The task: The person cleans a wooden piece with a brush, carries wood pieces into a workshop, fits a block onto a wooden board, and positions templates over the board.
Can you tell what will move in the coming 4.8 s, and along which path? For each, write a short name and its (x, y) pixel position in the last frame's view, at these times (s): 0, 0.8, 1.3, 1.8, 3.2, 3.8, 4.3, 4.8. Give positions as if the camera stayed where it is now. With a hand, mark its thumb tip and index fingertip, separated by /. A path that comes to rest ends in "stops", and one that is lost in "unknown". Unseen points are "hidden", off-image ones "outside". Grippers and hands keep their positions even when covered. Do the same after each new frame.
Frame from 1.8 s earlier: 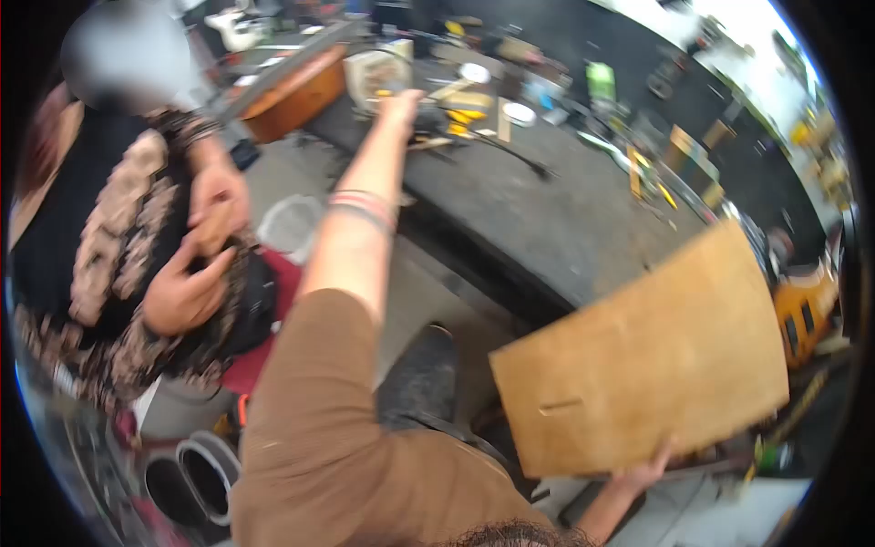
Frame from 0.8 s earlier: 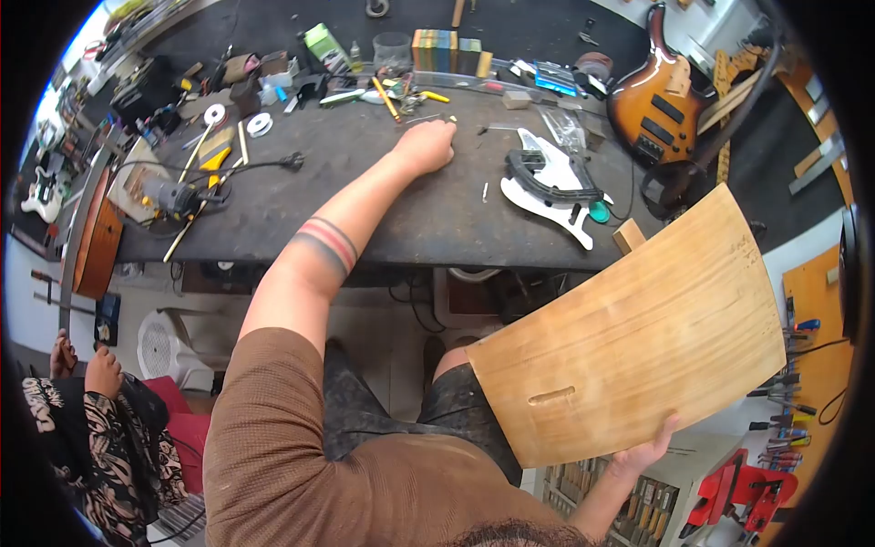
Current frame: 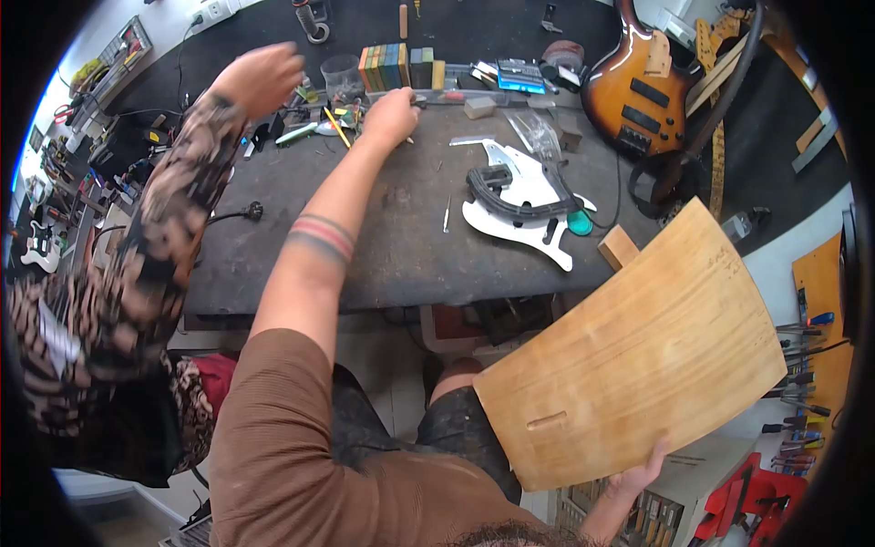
light wooden board with slot: (640, 358) (645, 386) (640, 389) (647, 394) (654, 394) (481, 313) (309, 351) (303, 334)
white guitar pickguard: (520, 208) (520, 208) (515, 187) (515, 156) (523, 154) stops
black C-clamp: (514, 202) (514, 202) (505, 183) (517, 136) (526, 140) stops
left hand: (416, 109)/(411, 105) (470, 156)/(469, 152) (570, 255)/(587, 238) (574, 195)/(579, 170) (449, 152)/(450, 136) (371, 411)/(371, 377) (275, 427)/(277, 407) (267, 418)/(270, 404)
right hand: (665, 439)/(663, 412) (662, 460)/(664, 436) (653, 458)/(657, 438) (652, 461)/(659, 443) (660, 466)/(667, 445) (589, 345)/(554, 315) (369, 300)/(404, 311) (329, 148)/(324, 145)

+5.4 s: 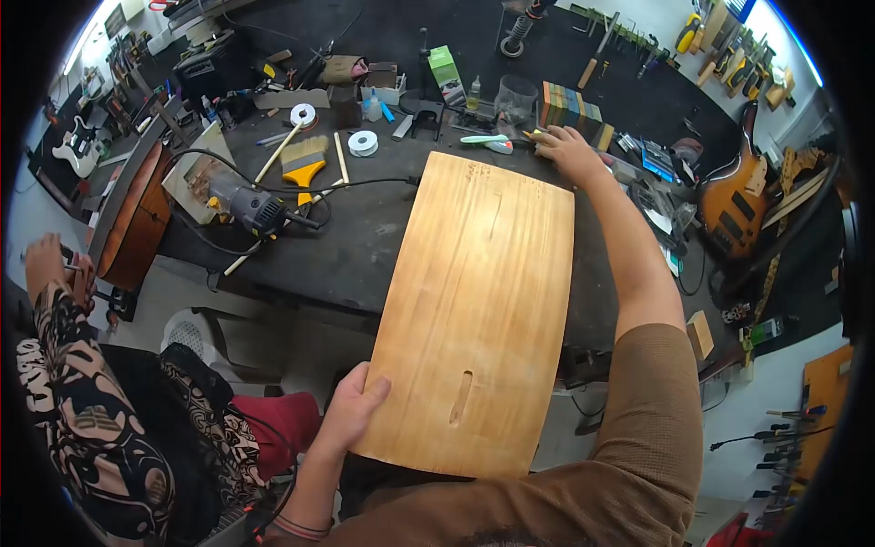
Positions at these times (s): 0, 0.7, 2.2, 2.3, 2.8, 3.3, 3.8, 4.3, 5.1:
light wooden board with slot: (476, 308) (501, 308) (501, 267) (507, 268) (499, 263) (498, 266) (501, 286) stops
yellow pencil: (539, 141) (555, 165) hidden hidden hidden hidden hidden hidden hidden
left hand: (388, 379)/(395, 371) (422, 368)/(428, 362) (427, 362)/(439, 347) (424, 359)/(438, 347) (395, 437)/(394, 431) (421, 412)/(420, 380) (423, 416)/(422, 385) (393, 429)/(394, 419) (469, 473)/(468, 460)
right hand: (552, 159)/(540, 150) (574, 159)/(567, 158) (570, 477)/(568, 466) (562, 474)/(560, 465) (541, 361)/(550, 328) (559, 327)/(576, 290) (545, 487)/(546, 479) (578, 470)/(574, 465) (580, 450)/(575, 444)

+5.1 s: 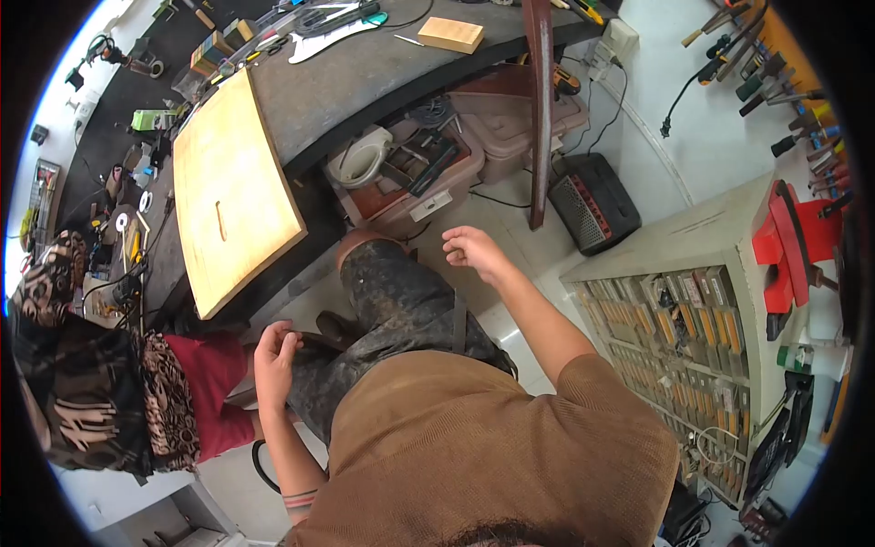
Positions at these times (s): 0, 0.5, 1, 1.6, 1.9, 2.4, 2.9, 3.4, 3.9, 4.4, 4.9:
clear acrylic sheet: (495, 115) (495, 115) (499, 105) (448, 145) (462, 215) (431, 219) (374, 231) (312, 252) (316, 261) (318, 160) (309, 130)
left hand: (292, 335)/(291, 324) (293, 343)/(292, 335) (302, 331)/(301, 316) (319, 312)/(319, 302) (366, 273)/(371, 245) (381, 327)/(367, 276) (343, 360)/(317, 332) (290, 334)/(282, 319) (287, 332)/(286, 310) (266, 308)/(246, 281) (256, 277)/(233, 243)
right hand: (453, 240)/(446, 238) (488, 114)/(482, 109) (503, 88)/(494, 87) (483, 153)/(474, 158) (518, 219)/(510, 237) (507, 228)/(492, 250) (453, 211)/(439, 234) (399, 219)/(390, 249) (370, 189)/(369, 189) (263, 112)/(287, 110) (287, 70)/(307, 82)

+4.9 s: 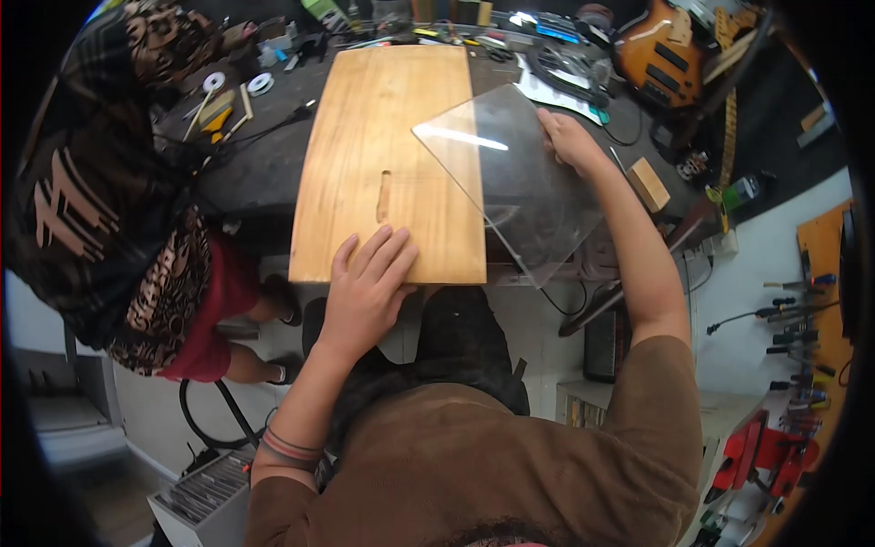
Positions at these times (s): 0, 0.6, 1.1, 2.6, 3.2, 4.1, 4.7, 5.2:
clear acrylic sheet: (514, 178) (569, 322) (576, 236) (520, 243) (550, 240) hidden hidden hidden
red-brown template with rectangular cutout: (629, 226) (629, 226) (629, 226) hidden (583, 282) (600, 295) (471, 194) (476, 190)
left hand: (405, 289)/(413, 246) (484, 335)/(505, 336) (486, 349)/(499, 342) (488, 219)/(490, 219) (521, 216)/(525, 219) (530, 368)/(538, 322) (402, 309)/(401, 277) (425, 289)/(416, 243)
right hand: (536, 110)/(540, 134) (600, 330)/(590, 337) (596, 267)/(591, 260) (605, 221)/(606, 210) (589, 292)/(591, 281) (663, 255)/(633, 257) (506, 138)/(498, 139) (506, 135)/(508, 129)

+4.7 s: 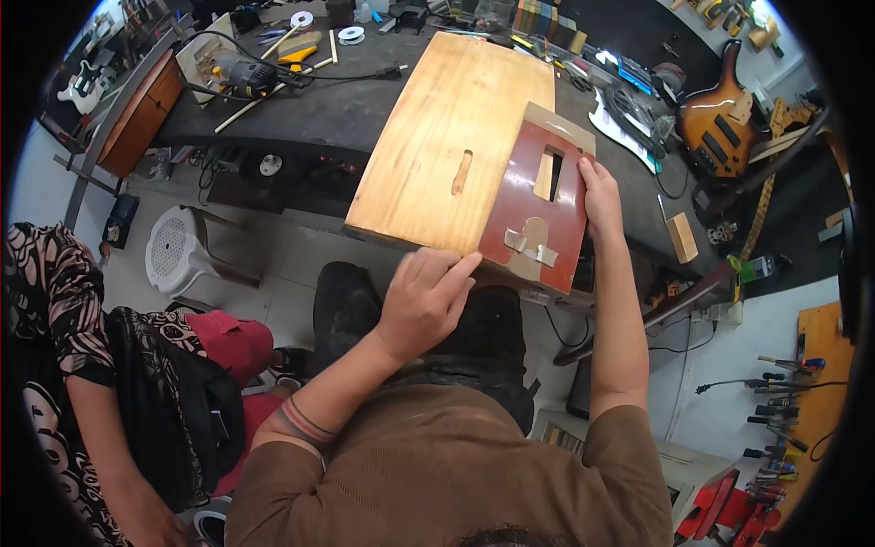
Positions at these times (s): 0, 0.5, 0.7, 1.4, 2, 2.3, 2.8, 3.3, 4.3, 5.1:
red-brown template with rectangular cutout: (539, 200) (542, 197) (545, 197) (547, 187) (556, 177) (554, 177) (557, 181) (550, 173) (532, 163) (532, 163)
left hand: (465, 285)/(478, 252) (489, 271)/(497, 226) (493, 270)/(496, 226) (496, 268)/(498, 229) (506, 250)/(505, 212) (505, 249)/(507, 212) (504, 252)/(517, 211) (504, 249)/(512, 212) (417, 205)/(446, 170) (395, 233)/(423, 204)
right hand: (583, 160)/(572, 158) (583, 157)/(582, 153) (583, 161)/(587, 153) (508, 187)/(519, 152) (512, 172)/(523, 137) (512, 170)/(521, 137) (600, 168)/(599, 167) (579, 156)/(579, 148) (574, 87)/(574, 86) (528, 55)/(533, 37)

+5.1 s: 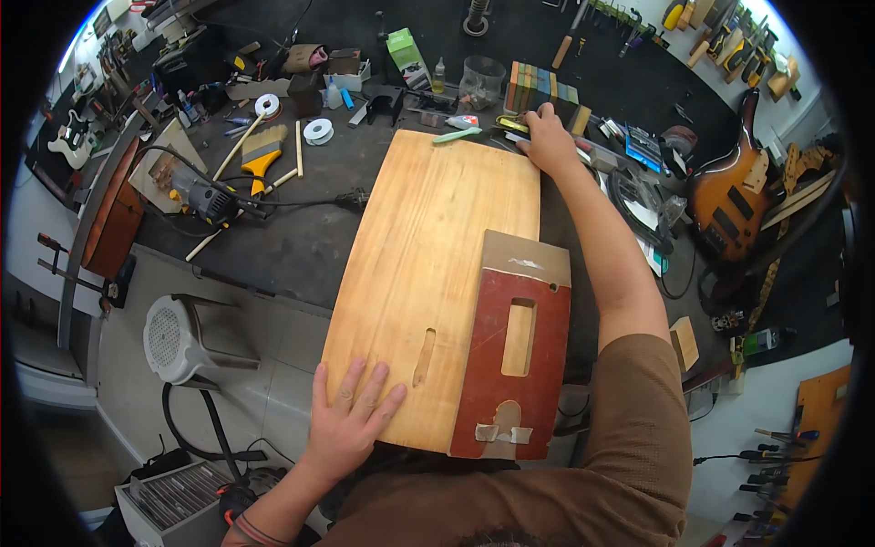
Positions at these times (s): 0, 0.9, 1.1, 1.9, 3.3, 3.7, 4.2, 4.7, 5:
yellow utility knife: (513, 124) (577, 146) (578, 148) (579, 155) stops
mint green handled brush: (457, 134) (557, 155) (541, 181) stops
small white glue bottle: (463, 122) (463, 122) (463, 122) (486, 119) (488, 104) stops
left hand: (373, 414)/(398, 389) (370, 418)/(398, 391) (374, 420)/(400, 396) (383, 418)/(401, 395) (387, 415)/(400, 394) (387, 415)/(401, 392) (387, 416)/(400, 393) (392, 384)/(420, 356) (391, 364)/(428, 329)
right hand: (521, 145)/(527, 121) (592, 157)/(596, 148) (565, 122)/(567, 115) (496, 123)/(487, 120) (490, 137)/(491, 130) (526, 127)/(530, 124) (453, 134)/(456, 127) (525, 122)/(527, 119) (609, 253)/(602, 255)

